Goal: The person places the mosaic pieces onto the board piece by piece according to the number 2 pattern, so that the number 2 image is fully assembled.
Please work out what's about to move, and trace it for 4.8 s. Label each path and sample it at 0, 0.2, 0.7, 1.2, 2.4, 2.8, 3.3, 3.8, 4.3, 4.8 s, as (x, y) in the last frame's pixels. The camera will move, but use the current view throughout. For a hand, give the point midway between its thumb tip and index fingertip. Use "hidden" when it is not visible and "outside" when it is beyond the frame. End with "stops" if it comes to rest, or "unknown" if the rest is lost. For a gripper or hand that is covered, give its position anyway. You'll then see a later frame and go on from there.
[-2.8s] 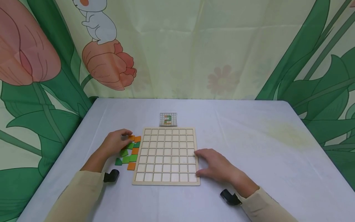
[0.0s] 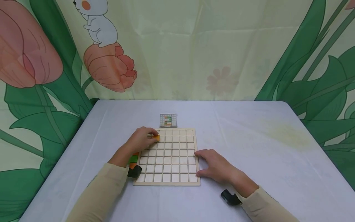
left hand: (161, 138) (163, 139) (165, 138) (166, 139) (158, 135) (150, 136) (141, 138) stops

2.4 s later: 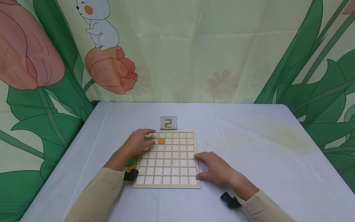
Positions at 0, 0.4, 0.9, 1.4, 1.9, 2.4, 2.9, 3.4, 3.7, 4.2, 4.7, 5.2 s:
orange square tile: (139, 142) (139, 142) (139, 142) (139, 142) (138, 142) (138, 141) (137, 140) (143, 137) (151, 137) (159, 139) (163, 140) (166, 140)
left hand: (158, 137) (150, 138) (141, 140) (140, 140) (140, 141) (139, 140) (139, 140) (146, 138) (152, 138) (161, 139) (166, 139) (169, 140)

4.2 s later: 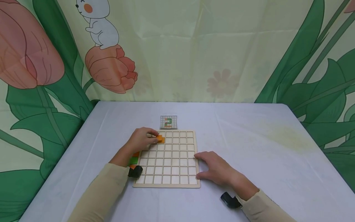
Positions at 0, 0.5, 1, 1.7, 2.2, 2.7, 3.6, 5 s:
orange square tile: (159, 138) (163, 139) (167, 140) stops
left hand: (161, 138) (166, 139) (169, 140) (171, 140) (171, 140) (171, 141) (154, 140) (138, 147)

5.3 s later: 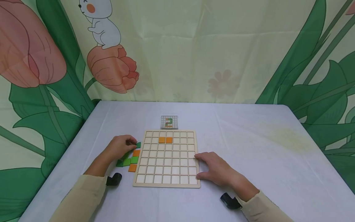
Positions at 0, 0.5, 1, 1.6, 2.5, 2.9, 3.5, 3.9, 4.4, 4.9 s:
dark green quarter-circle tile: (138, 145) (139, 143) (138, 142) (138, 142) (139, 142) (139, 139) (149, 137) (156, 137) (165, 137) (171, 139)
left hand: (139, 146) (142, 143) (141, 142) (140, 142) (141, 142) (141, 139) (151, 138) (159, 137) (168, 138) (174, 139)

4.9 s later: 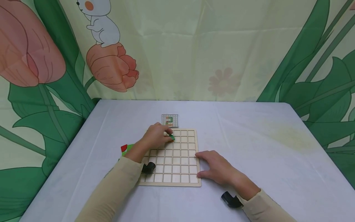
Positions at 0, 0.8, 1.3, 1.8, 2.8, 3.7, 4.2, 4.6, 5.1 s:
left hand: (175, 137) (180, 139) (180, 139) (179, 140) (156, 140) (138, 141) (134, 148) (134, 148) (139, 145)

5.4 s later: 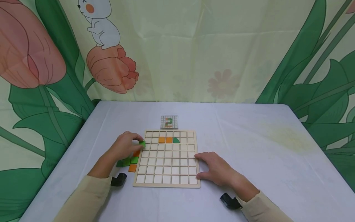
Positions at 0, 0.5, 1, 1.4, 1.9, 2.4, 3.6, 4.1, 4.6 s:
light green square tile: (142, 144) (152, 143) (164, 145) (169, 146) (173, 148) (174, 148) stops
left hand: (145, 145) (156, 145) (168, 146) (173, 147) (177, 149) (176, 148) (179, 149) (176, 148) (165, 145)

